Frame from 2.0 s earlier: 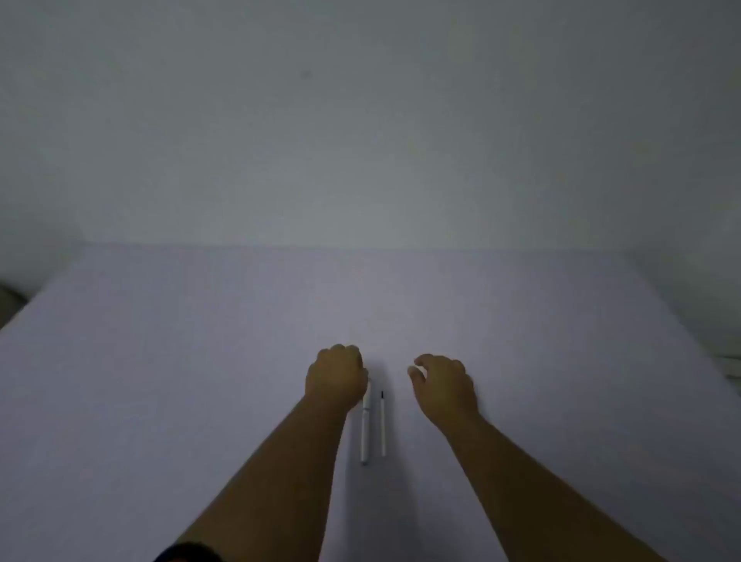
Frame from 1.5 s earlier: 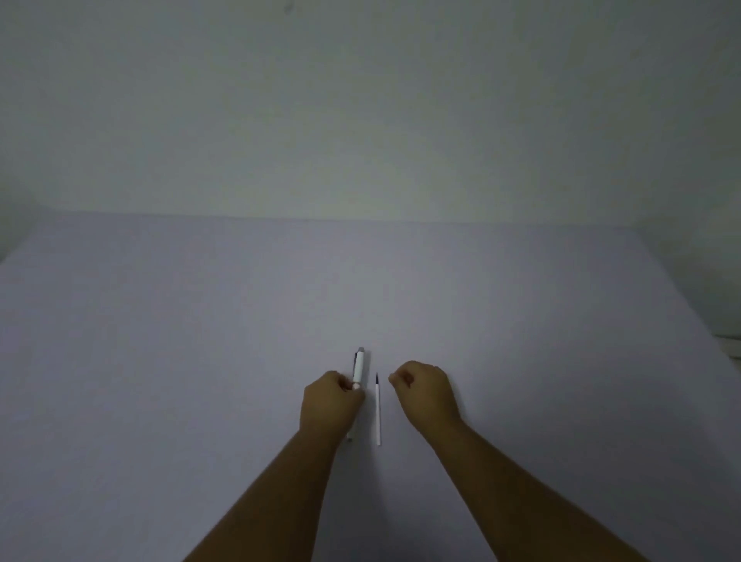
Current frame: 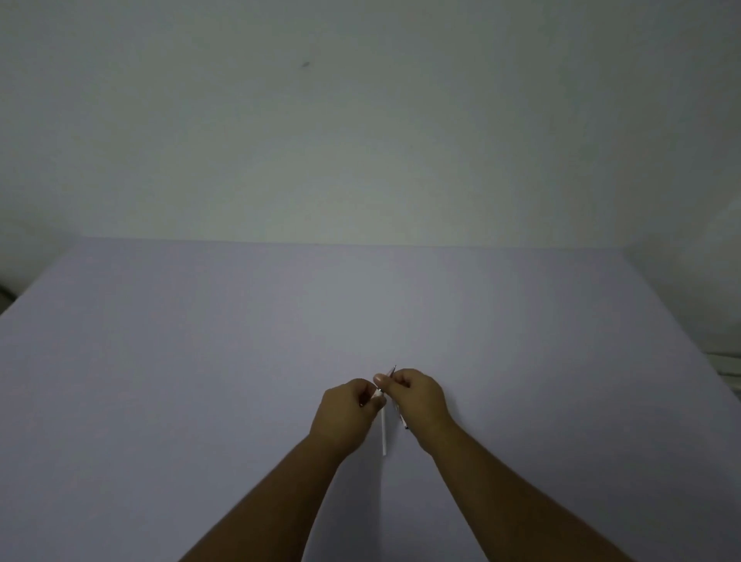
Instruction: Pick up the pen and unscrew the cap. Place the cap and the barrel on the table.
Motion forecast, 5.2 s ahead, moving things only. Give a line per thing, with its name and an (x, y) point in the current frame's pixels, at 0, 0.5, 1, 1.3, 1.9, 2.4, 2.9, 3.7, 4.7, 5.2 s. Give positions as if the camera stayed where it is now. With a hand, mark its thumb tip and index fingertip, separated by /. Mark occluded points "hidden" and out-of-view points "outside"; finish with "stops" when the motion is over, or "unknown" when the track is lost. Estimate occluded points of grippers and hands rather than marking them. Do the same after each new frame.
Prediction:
silver pen tip section: (388, 379) (392, 381) (384, 383) (387, 378) (394, 375) (398, 369) (406, 359) (416, 400) (418, 407) (423, 403)
clear refill with dark ink and yellow band: hidden hidden hidden hidden hidden hidden (395, 376) (386, 383) (392, 385) (414, 370)
left hand: (381, 389)/(375, 396) (378, 390)/(380, 400) (376, 387)/(378, 396) (379, 384)/(380, 391) (383, 381)/(384, 390) (385, 380)/(384, 390) (383, 380)/(387, 383) (377, 397)/(383, 397) (383, 398)/(387, 397) (392, 392)/(395, 389)
right hand: (376, 374)/(382, 394) (381, 376)/(381, 383) (380, 371)/(380, 378) (386, 363)/(383, 368) (392, 364)/(388, 364) (391, 370)/(389, 353) (408, 359)/(408, 334) (420, 404)/(418, 399) (423, 397)/(421, 396) (418, 359)/(414, 365)

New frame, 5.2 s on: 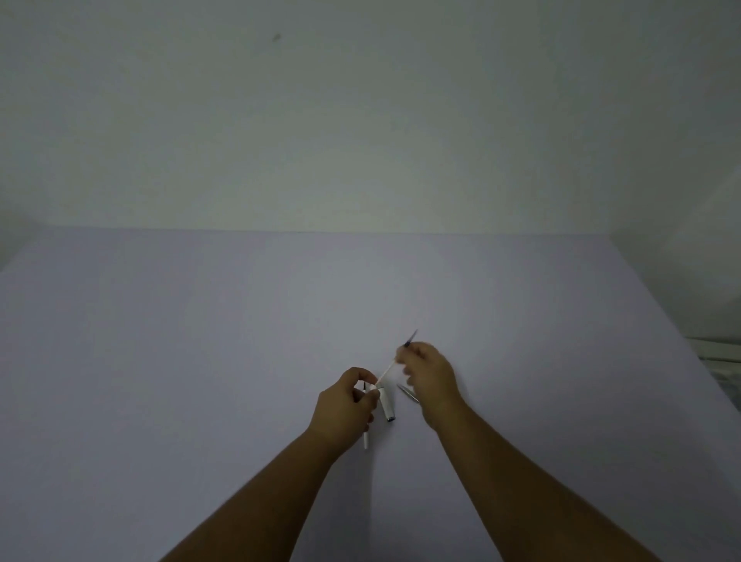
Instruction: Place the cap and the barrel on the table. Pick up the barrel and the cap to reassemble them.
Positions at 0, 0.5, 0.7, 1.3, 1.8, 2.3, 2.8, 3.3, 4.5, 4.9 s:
white pen barrel: (372, 389) (349, 398) (349, 397) (336, 393) (325, 408) (342, 395) (350, 393) (348, 397) (370, 394) (372, 392)
silver pen tip section: (408, 393) (408, 393) (408, 393) (408, 393) (408, 393) (408, 393) (408, 393) (401, 388) (381, 374) (384, 372)
clear refill with dark ink and yellow band: (395, 363) (425, 384) (420, 388) (423, 395) (423, 395) (423, 395) hidden hidden hidden hidden
white refill with black tip: (366, 417) (366, 417) (366, 417) (364, 414) (353, 380) (357, 372) (359, 375) (356, 378) hidden hidden
left hand: (373, 386)/(376, 382) (352, 400)/(353, 394) (352, 397)/(352, 393) (339, 393)/(334, 388) (328, 411)/(324, 409) (347, 397)/(346, 395) (356, 396)/(354, 391) (352, 401)/(357, 381) (375, 395)/(373, 391) (377, 395)/(374, 389)
right hand: (400, 350)/(396, 357) (424, 387)/(429, 390) (422, 390)/(427, 391) (366, 395)/(375, 398) (356, 376)/(361, 384) (358, 373)/(356, 379) (389, 350)/(387, 359) (404, 383)/(407, 387) (381, 369)/(375, 365) (374, 366)/(381, 375)

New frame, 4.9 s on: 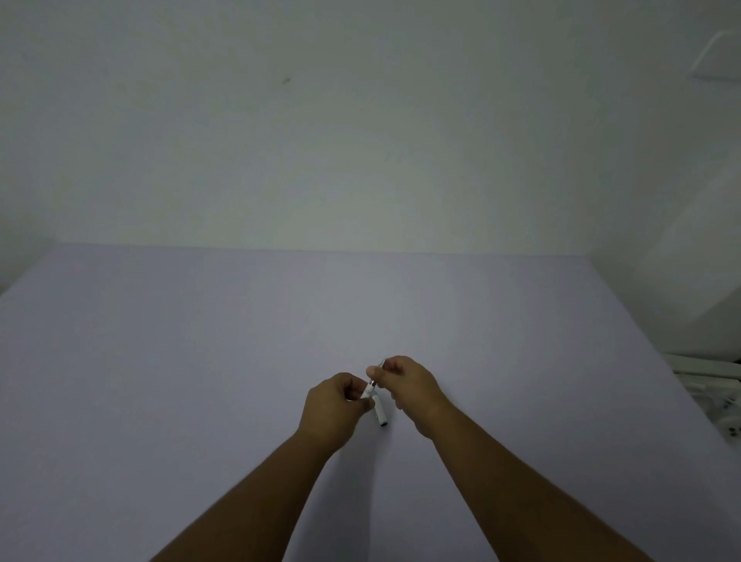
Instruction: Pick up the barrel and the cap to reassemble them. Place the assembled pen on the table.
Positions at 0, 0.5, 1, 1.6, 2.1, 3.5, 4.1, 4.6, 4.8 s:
white pen barrel: (367, 393) (369, 389) (364, 391) (364, 396) (367, 401) (334, 418) (347, 412) (353, 415) (350, 418)
white pen cap with clip: (380, 410) (380, 410) (380, 410) (380, 410) (380, 410) (373, 387) (364, 364) (365, 368) (359, 376)
silver pen tip section: (377, 374) (381, 373) (375, 374) (375, 378) (379, 383) (345, 381) hidden hidden hidden
left hand: (371, 396)/(368, 390) (375, 395)/(369, 388) (370, 397)/(365, 390) (370, 400)/(362, 392) (372, 408)/(366, 402) (348, 408)/(345, 402) (362, 399)/(360, 397) stops
right hand: (369, 369)/(375, 377) (367, 361)/(384, 380) (370, 367)/(367, 368) (361, 371)/(365, 378) (363, 374)/(378, 392) (368, 382)/(370, 387) (356, 366)/(356, 367) (364, 366)/(363, 368) (419, 367)/(413, 365)

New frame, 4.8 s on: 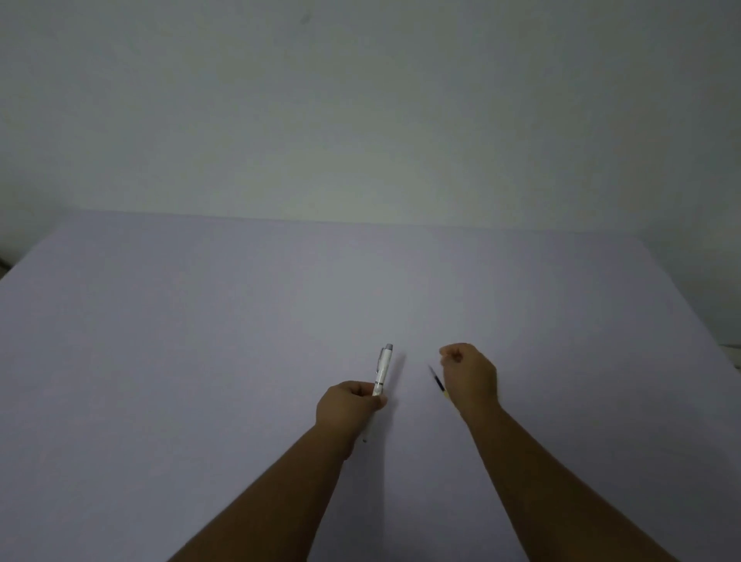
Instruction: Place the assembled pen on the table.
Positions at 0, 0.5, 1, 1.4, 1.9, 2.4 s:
white pen barrel: (373, 409) (387, 422) stops
white pen cap with clip: (383, 364) (389, 378) stops
clear refill with dark ink and yellow band: (443, 390) (435, 393) (417, 396) (416, 396) (417, 395) (418, 401)
left hand: (386, 395)/(382, 391) (397, 407)/(384, 401) (399, 404)/(387, 399) (401, 405)/(387, 401) (401, 405)/(384, 400) (398, 397)/(377, 399)
right hand: (449, 357)/(442, 354) (445, 398)/(441, 399) (422, 402)/(419, 402) (421, 403)/(419, 404) (418, 400)/(420, 404) (428, 391)/(427, 399)

